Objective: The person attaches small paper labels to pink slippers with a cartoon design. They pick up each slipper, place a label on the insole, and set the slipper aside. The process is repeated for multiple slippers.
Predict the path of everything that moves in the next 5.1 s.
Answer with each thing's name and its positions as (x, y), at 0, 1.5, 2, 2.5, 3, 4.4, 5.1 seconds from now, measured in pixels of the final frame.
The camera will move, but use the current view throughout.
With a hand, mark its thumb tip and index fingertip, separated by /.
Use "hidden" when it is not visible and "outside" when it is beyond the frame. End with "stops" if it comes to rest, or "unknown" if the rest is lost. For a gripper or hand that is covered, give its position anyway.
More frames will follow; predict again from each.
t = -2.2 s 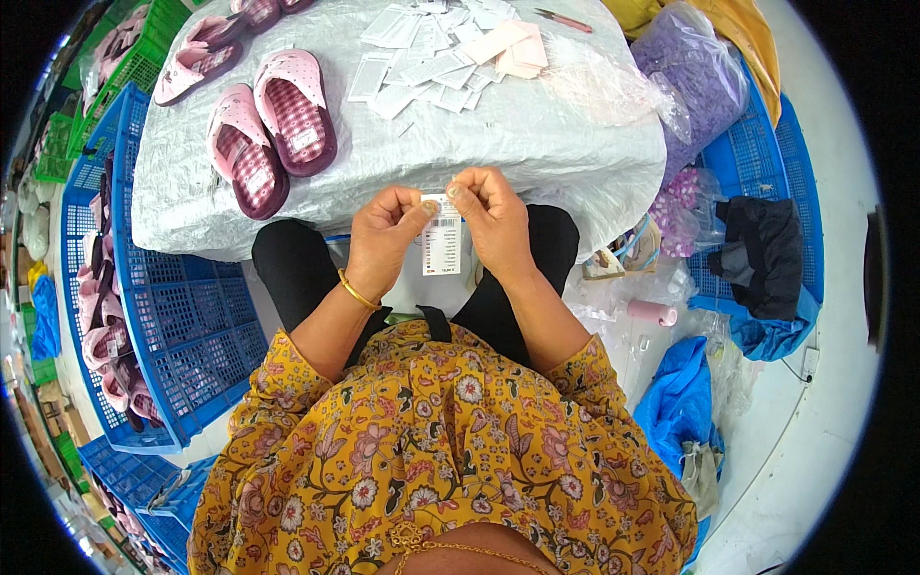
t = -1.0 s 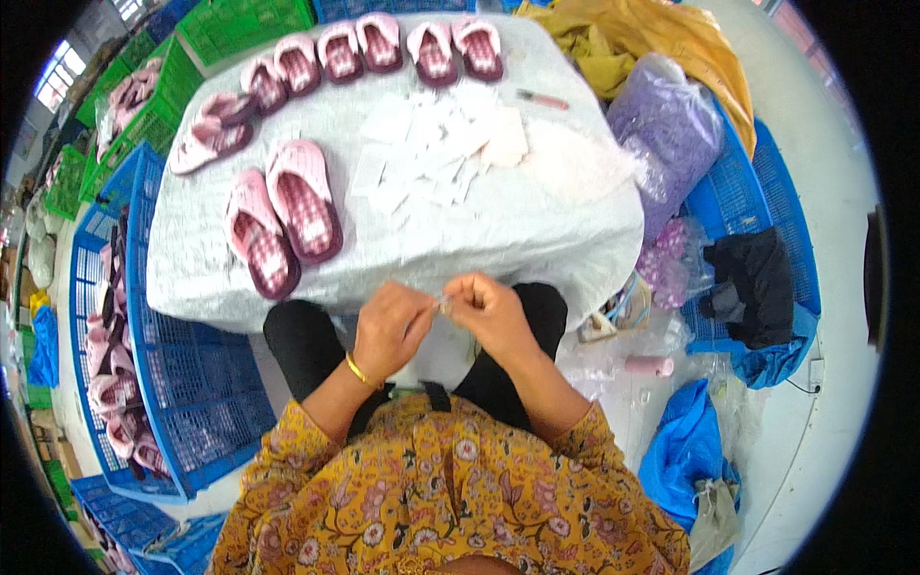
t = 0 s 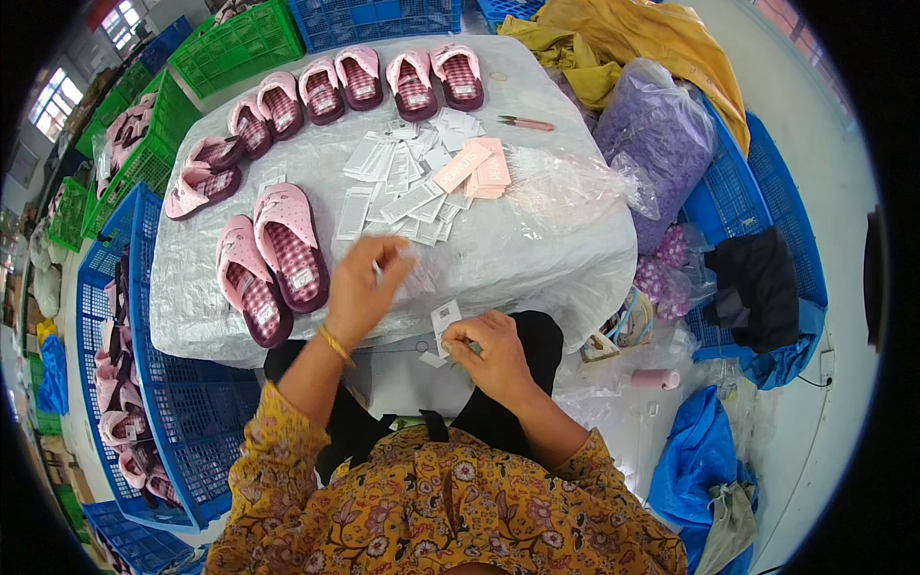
bunch of white paper tags: (446, 328) (431, 309) (440, 317) (443, 336) (451, 316) (484, 326) (473, 351)
pink paper tag: hidden hidden hidden hidden hidden (440, 239) (458, 309)
left hand: (408, 265)/(402, 252) (393, 295)/(388, 289) (403, 314)/(403, 309) (435, 321)/(429, 316) (439, 254)/(437, 247) (429, 220)/(433, 219) (453, 292)/(457, 292)
right hand: (447, 348)/(452, 340) (445, 298)/(447, 270) (453, 302)/(454, 286) (455, 329)/(459, 314) (472, 318)/(473, 307) (487, 287)/(490, 279) (473, 312)/(477, 302)

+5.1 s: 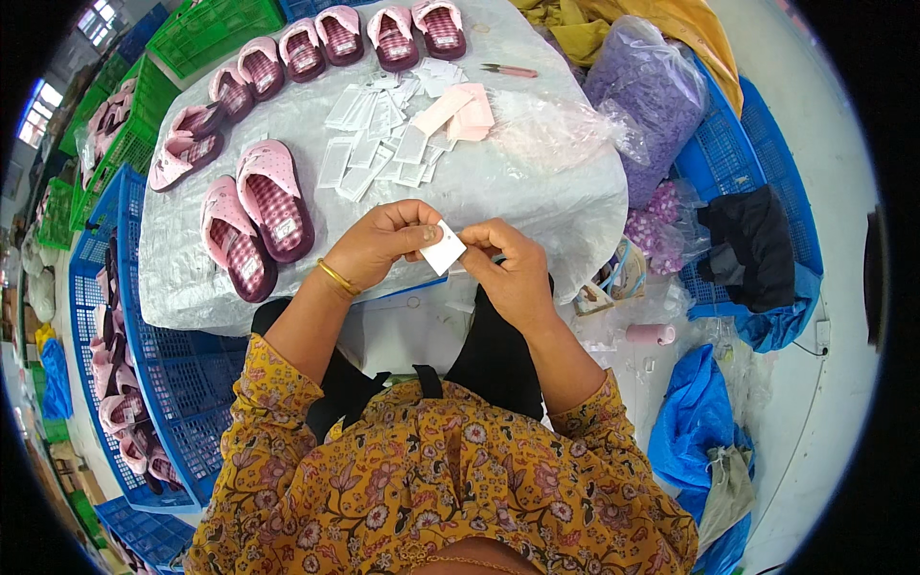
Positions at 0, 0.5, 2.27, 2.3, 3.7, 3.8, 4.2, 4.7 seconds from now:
bunch of white paper tags: (460, 292) (440, 295) (268, 264) stops
pink paper tag: (443, 249) (455, 270) (342, 290) (342, 293) (349, 287) (349, 287) (355, 287) (361, 288)
pink slipper with plaid insole: (237, 240) (237, 240) (250, 245) (251, 246) (258, 247) stops
pink slipper with plaid insole: (275, 200) (275, 200) (279, 188) (280, 189) (286, 187) stops
left hand: (436, 230)/(441, 232) (440, 264)/(447, 252) (261, 205)/(261, 201) (261, 205)/(261, 202) (259, 210)/(272, 196) (259, 210)/(272, 197) (259, 211)/(273, 197) (262, 203)/(265, 199)
right hand: (458, 251)/(462, 240) (461, 271)/(462, 259) (285, 220)/(287, 217) (286, 219)/(286, 216) (284, 220)/(288, 209) (285, 220)/(289, 209) (285, 216)/(291, 206) (285, 212)/(293, 203)

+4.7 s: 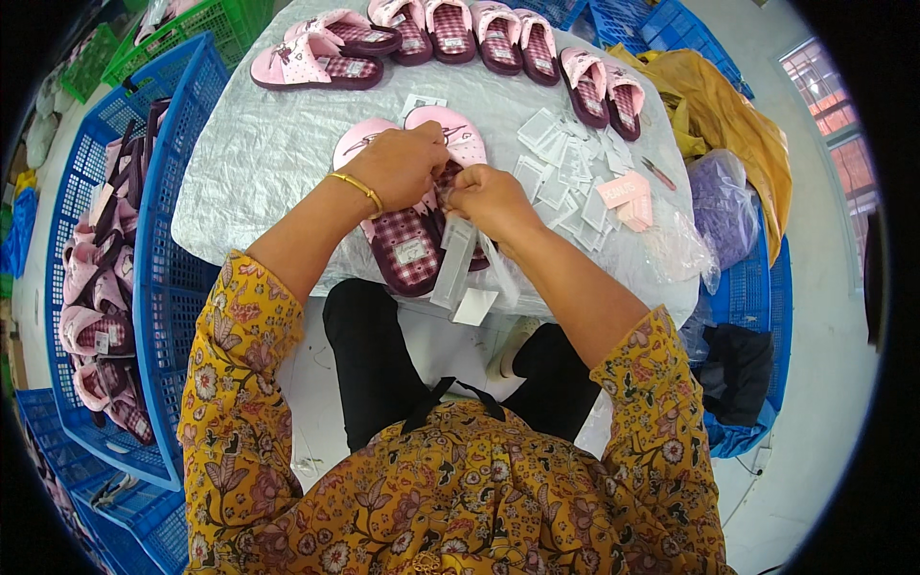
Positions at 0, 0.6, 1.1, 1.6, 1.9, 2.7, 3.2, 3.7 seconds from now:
bunch of white paper tags: (460, 262) (469, 220) (460, 237) (493, 214) (512, 210) stops
pink paper tag: (474, 306) (519, 282) (534, 260) (547, 237) (546, 228) stops
pink slipper with plaid insole: (453, 170) (465, 188) (461, 193) (465, 176) (457, 164) stops
left hand: (424, 176)/(426, 172) (440, 146)/(444, 139) (427, 152)/(431, 143) (394, 184)/(401, 176) (403, 191)/(416, 181) (402, 194)/(422, 180) (407, 181)/(411, 175) (393, 164)/(394, 160)
right hand: (444, 200)/(449, 192) (481, 168)/(477, 154) (449, 161)/(450, 149) (503, 127)/(498, 117) (426, 213)/(421, 207) (435, 196)/(438, 181) (432, 191)/(434, 176) (496, 249)/(495, 229)

